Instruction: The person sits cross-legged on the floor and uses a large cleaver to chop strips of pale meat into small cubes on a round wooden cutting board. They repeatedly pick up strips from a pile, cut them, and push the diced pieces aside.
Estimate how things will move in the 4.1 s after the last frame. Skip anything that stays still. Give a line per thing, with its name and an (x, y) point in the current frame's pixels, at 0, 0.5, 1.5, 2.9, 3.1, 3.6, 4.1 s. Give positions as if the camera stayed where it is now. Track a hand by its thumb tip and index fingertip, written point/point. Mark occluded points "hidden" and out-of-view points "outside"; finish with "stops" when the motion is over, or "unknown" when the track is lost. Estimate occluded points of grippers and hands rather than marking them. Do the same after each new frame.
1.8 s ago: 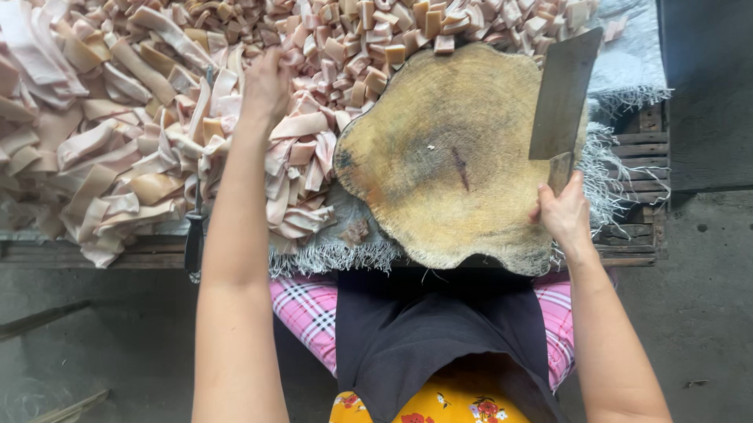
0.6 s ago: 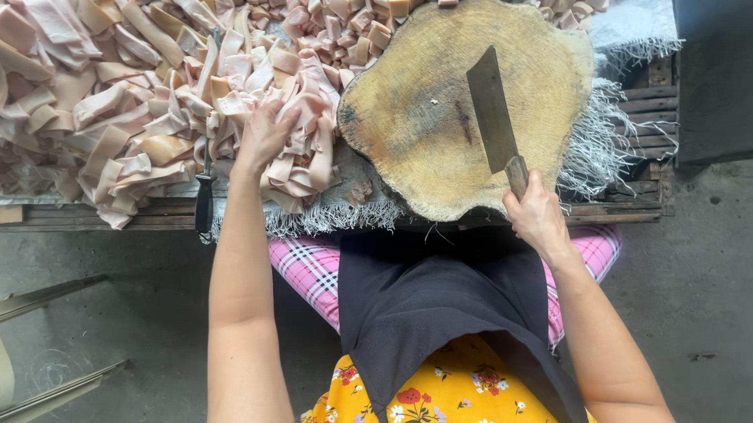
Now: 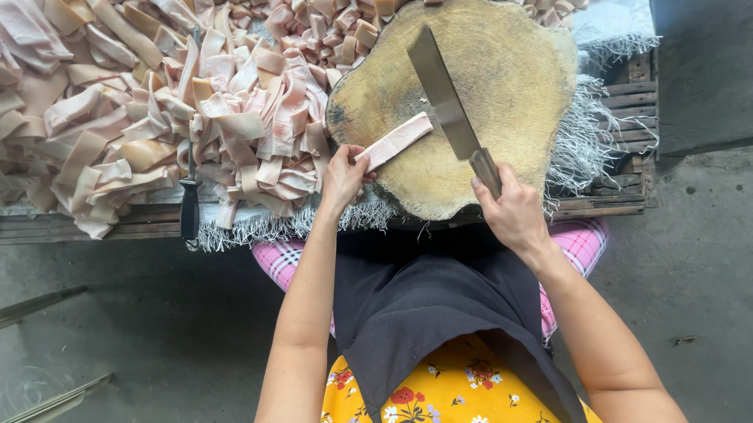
large cleaver: (448, 103) (423, 106) (392, 114) (355, 125) (367, 99) (395, 146) (432, 120)
pale meat strip: (394, 142) (386, 149) (389, 145) (373, 151) (378, 159) hidden hidden
pale meat strip: hidden hidden hidden hidden hidden (286, 118) (375, 127)
left hand: (366, 156)/(363, 153) (360, 160)/(355, 155) (370, 151)/(367, 147) (369, 157)/(364, 150) (360, 162)/(358, 150) (291, 135)/(283, 134) (343, 140)/(344, 134)
right hand: (475, 180)/(489, 168) (452, 163)/(467, 157) (428, 171)/(441, 164) (392, 183)/(408, 171) (395, 160)/(407, 155) (434, 201)/(447, 191) (455, 183)/(469, 177)

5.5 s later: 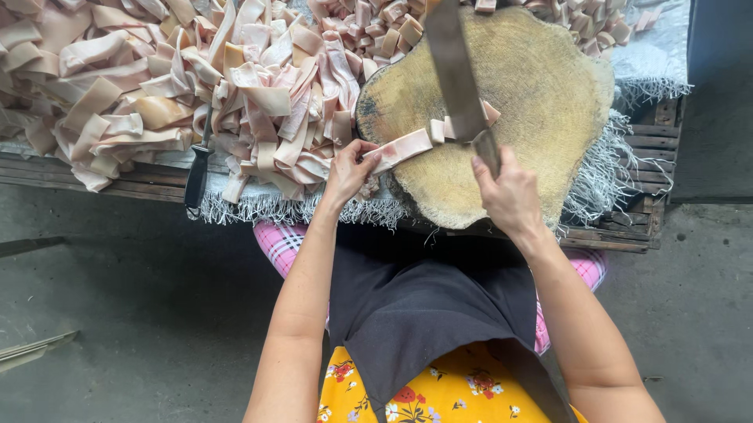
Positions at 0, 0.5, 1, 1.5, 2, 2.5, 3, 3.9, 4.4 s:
large cleaver: (459, 82) (441, 117) (422, 126) (412, 117) (461, 76) (441, 104) (430, 134) (463, 116) (423, 112)
pale meat strip: (398, 150) (396, 154) (404, 152) (406, 145) (413, 145) hidden hidden hidden hidden
pale meat strip: hidden hidden hidden hidden hidden hidden (329, 134) (402, 136) (386, 146)
left hand: (379, 156)/(376, 150) (386, 154)/(380, 148) (391, 146)/(388, 143) (396, 142)/(392, 137) (384, 136)/(386, 129) (381, 145)/(377, 132) (335, 155)/(323, 148) (380, 151)/(370, 145) (366, 151)/(364, 143)
right hand: (473, 159)/(486, 159) (465, 175)/(477, 172) (445, 180)/(462, 174) (440, 175)/(456, 166) (462, 169)/(475, 161) (456, 174)/(461, 177) (458, 190)/(471, 183) (478, 177)/(490, 177) (444, 168)/(459, 160)

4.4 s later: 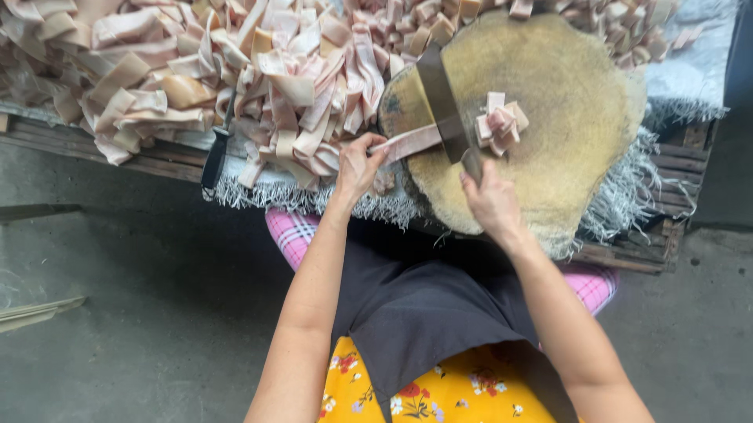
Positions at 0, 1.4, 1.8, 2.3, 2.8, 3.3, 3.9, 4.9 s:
large cleaver: (446, 112) (453, 122) (430, 100) (452, 110) (499, 131) (499, 129) (501, 132) (486, 101)
pale meat strip: hidden hidden hidden hidden hidden hidden (355, 105) (421, 138)
small heap of diced meat: (501, 122) (501, 122) (501, 122) (501, 122) (526, 111) (528, 123) stops
left hand: (384, 147)/(383, 139) (405, 147)/(403, 139) (410, 144)/(405, 140) (359, 129)/(358, 117) (361, 109)/(367, 97) (301, 114)/(306, 115) (338, 118)/(338, 106) (394, 156)/(394, 133)
right hand: (463, 170)/(478, 163) (474, 183)/(487, 182) (451, 178)/(468, 171) (467, 194)/(479, 192) (502, 195)/(515, 201) (503, 195)/(519, 197) (501, 195)/(519, 199) (496, 179)/(512, 171)

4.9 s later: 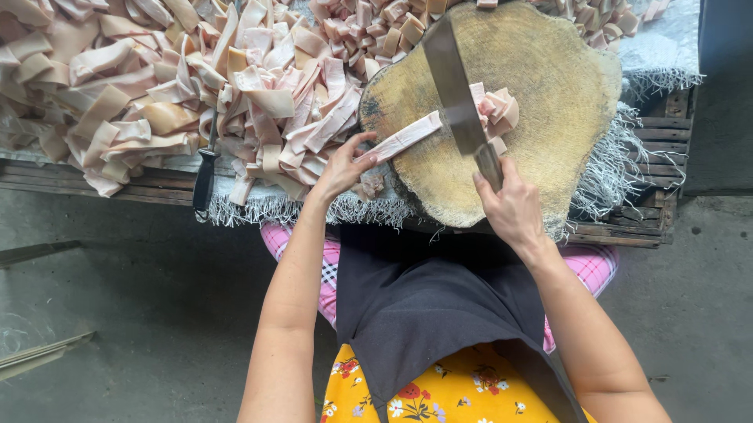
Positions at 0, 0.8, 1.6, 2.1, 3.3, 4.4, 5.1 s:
large cleaver: (459, 96) (485, 66) (428, 115) (418, 113) (407, 128) (492, 119) (451, 104)
pale meat strip: (333, 120) (333, 120) (333, 120) (333, 120) (335, 119) (424, 137) (408, 154)
left hand: (378, 159)/(376, 136) (387, 153)/(384, 144) (395, 149)/(396, 140) (401, 148)/(395, 142) (328, 137)/(313, 122) (392, 145)/(395, 138) (379, 160)/(378, 159)
right hand: (477, 172)/(493, 163) (476, 149)/(491, 140) (449, 175)/(467, 166) (444, 172)/(462, 158) (444, 195)/(456, 189) (503, 183)/(514, 181) (473, 165)/(490, 156)

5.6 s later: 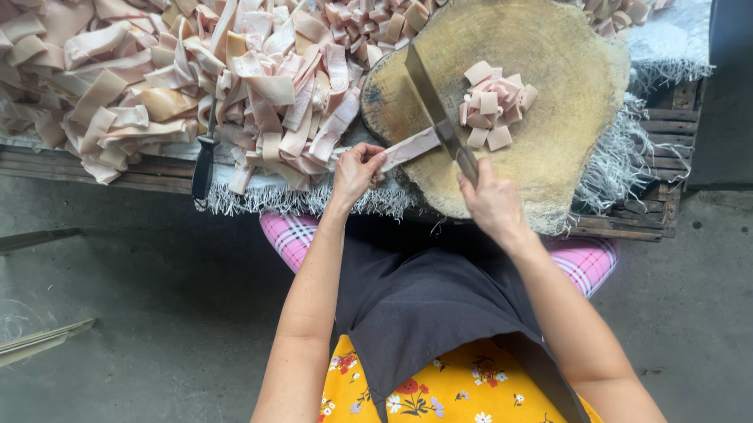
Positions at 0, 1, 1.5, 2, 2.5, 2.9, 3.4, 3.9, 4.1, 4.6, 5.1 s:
large cleaver: (435, 108) (472, 66) (467, 68) (434, 100) (422, 132) (493, 111) (498, 109) (470, 70) (462, 101) (442, 107) (430, 98)
pale meat strip: (335, 125) (335, 125) (335, 125) (335, 125) (338, 127) (326, 108) (428, 124) (423, 141) (415, 143) stops
small heap of diced meat: (495, 102) (495, 102) (495, 102) (495, 102) (495, 102) (524, 103) (508, 102) stops
left hand: (384, 153)/(384, 152) (402, 144)/(401, 142) (402, 142)/(402, 136) (390, 139)/(389, 133) (332, 157)/(314, 142) (322, 107)/(317, 96) (387, 124)/(385, 108) (381, 149)/(380, 146) (379, 149)/(379, 145) (384, 148)/(383, 144) (391, 146)/(388, 144)
right hand: (460, 172)/(479, 162) (470, 160)/(491, 141) (473, 163)/(488, 158) (458, 176)/(472, 171) (455, 193)/(472, 185) (501, 180)/(519, 178) (504, 178)/(519, 178) (485, 163)/(503, 153) (483, 165)/(500, 155) (464, 172)/(483, 162) (460, 170)/(482, 152)

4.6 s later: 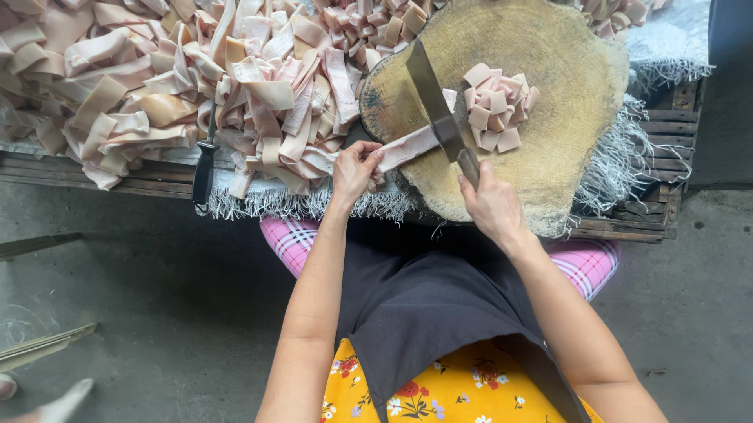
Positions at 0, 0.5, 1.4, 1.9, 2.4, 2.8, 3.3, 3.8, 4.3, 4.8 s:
large cleaver: (438, 108) (425, 99) (461, 82) (435, 109) (412, 117) (456, 83) (489, 125) (497, 111) (485, 77) (447, 93)
pale meat strip: (341, 86) (341, 86) (341, 86) (341, 86) (341, 86) (341, 86) (341, 79) (352, 87) (420, 126) (405, 132)
small heap of diced meat: (498, 105) (498, 105) (498, 105) (498, 105) (498, 105) (498, 105) (516, 100) (523, 96) stops
left hand: (381, 150)/(380, 145) (388, 147)/(385, 145) (402, 141)/(402, 135) (400, 138)/(400, 133) (398, 137)/(397, 131) (359, 136)/(356, 126) (357, 106)/(340, 99) (344, 96)/(353, 97) (386, 139)/(384, 135) (380, 137)/(377, 133)
right hand: (461, 173)/(480, 163) (456, 170)/(478, 153) (480, 166)/(496, 159) (459, 178)/(474, 171) (443, 180)/(461, 172) (471, 176)/(484, 168) (503, 192)/(520, 189) (508, 179)/(526, 180) (503, 168)/(518, 162) (472, 157)/(490, 147)

